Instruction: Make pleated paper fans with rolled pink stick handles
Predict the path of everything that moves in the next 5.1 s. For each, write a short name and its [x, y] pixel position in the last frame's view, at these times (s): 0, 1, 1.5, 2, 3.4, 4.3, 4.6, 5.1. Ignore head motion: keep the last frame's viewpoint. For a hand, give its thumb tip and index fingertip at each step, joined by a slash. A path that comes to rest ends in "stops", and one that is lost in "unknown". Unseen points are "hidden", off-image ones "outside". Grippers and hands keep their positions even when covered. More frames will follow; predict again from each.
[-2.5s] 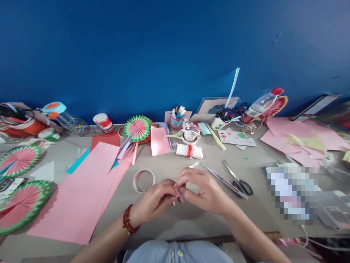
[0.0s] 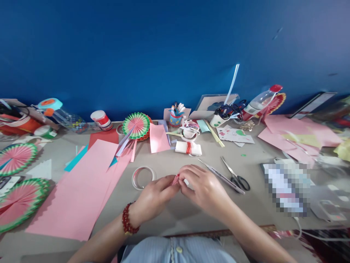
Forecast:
pink pleated paper fan with stick handles: [176, 180] [167, 191] [170, 194] [171, 194] [174, 190] [175, 186] stops
left hand: [173, 189]/[183, 186] [171, 189]/[174, 187] [173, 192]/[174, 186] [175, 195]/[177, 190] [176, 195]/[174, 175] [174, 191]/[172, 173] [175, 190]/[178, 186] [179, 191]/[177, 190]
right hand: [181, 178]/[179, 183] [198, 167]/[200, 173] [184, 186]/[180, 186] [185, 187]/[183, 187] [179, 184]/[181, 186] [175, 187]/[176, 183] [175, 187]/[175, 185] [180, 184]/[179, 187]

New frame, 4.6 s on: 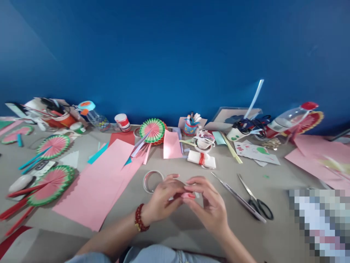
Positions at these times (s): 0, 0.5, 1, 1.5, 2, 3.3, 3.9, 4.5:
pink pleated paper fan with stick handles: [187, 196] [186, 196] [185, 195] [147, 182] [150, 181] [177, 189] [175, 189] [176, 196]
left hand: [185, 199]/[189, 195] [189, 201]/[187, 200] [183, 202]/[185, 192] [149, 175]/[151, 175] [152, 175]/[154, 174] [177, 182]/[187, 189] [174, 183]/[175, 179] [174, 184]/[178, 183]
right hand: [186, 196]/[186, 194] [191, 193]/[191, 197] [191, 192]/[191, 195] [173, 235]/[163, 207] [210, 179]/[205, 175] [181, 184]/[178, 181] [178, 187]/[175, 181] [182, 191]/[175, 185]

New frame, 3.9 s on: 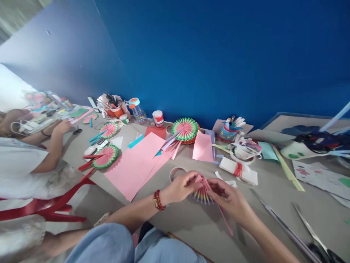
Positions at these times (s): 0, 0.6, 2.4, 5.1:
pink pleated paper fan with stick handles: [203, 191] [203, 198] [206, 191] [216, 204]
left hand: [203, 184]/[204, 181] [202, 186]/[207, 186] [204, 191]/[210, 203] unknown
right hand: [207, 190]/[203, 184] [211, 196]/[203, 188] [222, 195]/[218, 193] [228, 207]/[225, 203]

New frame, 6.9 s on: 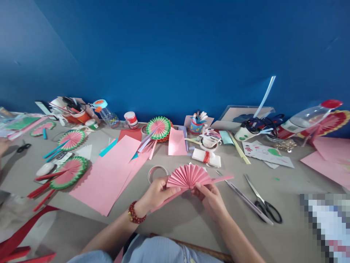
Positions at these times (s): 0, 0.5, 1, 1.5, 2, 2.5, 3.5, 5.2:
pink pleated paper fan with stick handles: [189, 180] [185, 184] [184, 178] [179, 176] [178, 177] [179, 173] [181, 171] [181, 168]
left hand: [181, 187]/[183, 187] [175, 186]/[179, 178] [171, 178]/[173, 179] [169, 178]/[172, 176] [168, 176]/[171, 175] [169, 175]/[170, 173] [170, 174]/[173, 172] [170, 169]/[170, 169]
right hand: [196, 182]/[194, 185] [192, 186]/[192, 189] [193, 183]/[191, 185] [195, 185]/[195, 179] [194, 180]/[193, 172] [196, 178]/[197, 179] [194, 178]/[192, 178] [203, 182]/[195, 179]

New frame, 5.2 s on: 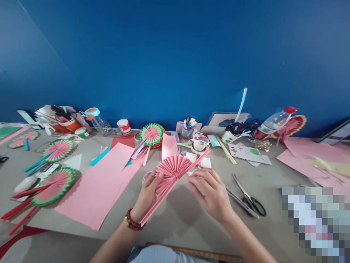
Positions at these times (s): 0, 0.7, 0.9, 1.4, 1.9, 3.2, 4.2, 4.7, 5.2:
left hand: [164, 173]/[164, 173] [166, 174]/[167, 173] [165, 175]/[167, 174] [167, 176]/[168, 171] [168, 177]/[165, 171] [170, 175]/[169, 170] [169, 176]/[167, 171] [170, 175]/[167, 169] [172, 180]/[169, 171]
right hand: [194, 182]/[188, 180] [194, 175]/[188, 173] [193, 174]/[187, 174] [191, 175]/[189, 178] [185, 175]/[183, 176] [178, 173]/[179, 177] [177, 176]/[177, 178] [179, 174]/[178, 176] [179, 174]/[179, 180]

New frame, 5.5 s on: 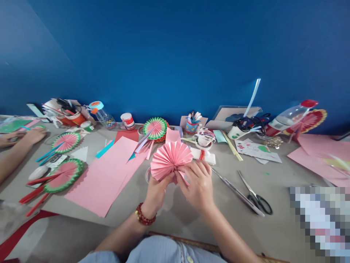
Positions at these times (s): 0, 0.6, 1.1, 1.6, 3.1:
left hand: [174, 172]/[172, 164] [174, 171]/[172, 164] [171, 169]/[168, 163] [171, 168]/[169, 163] [165, 171]/[171, 167]
right hand: [179, 170]/[179, 172] [180, 172]/[181, 176] [183, 181]/[182, 173] [185, 182]/[181, 174] [189, 179]/[184, 180]

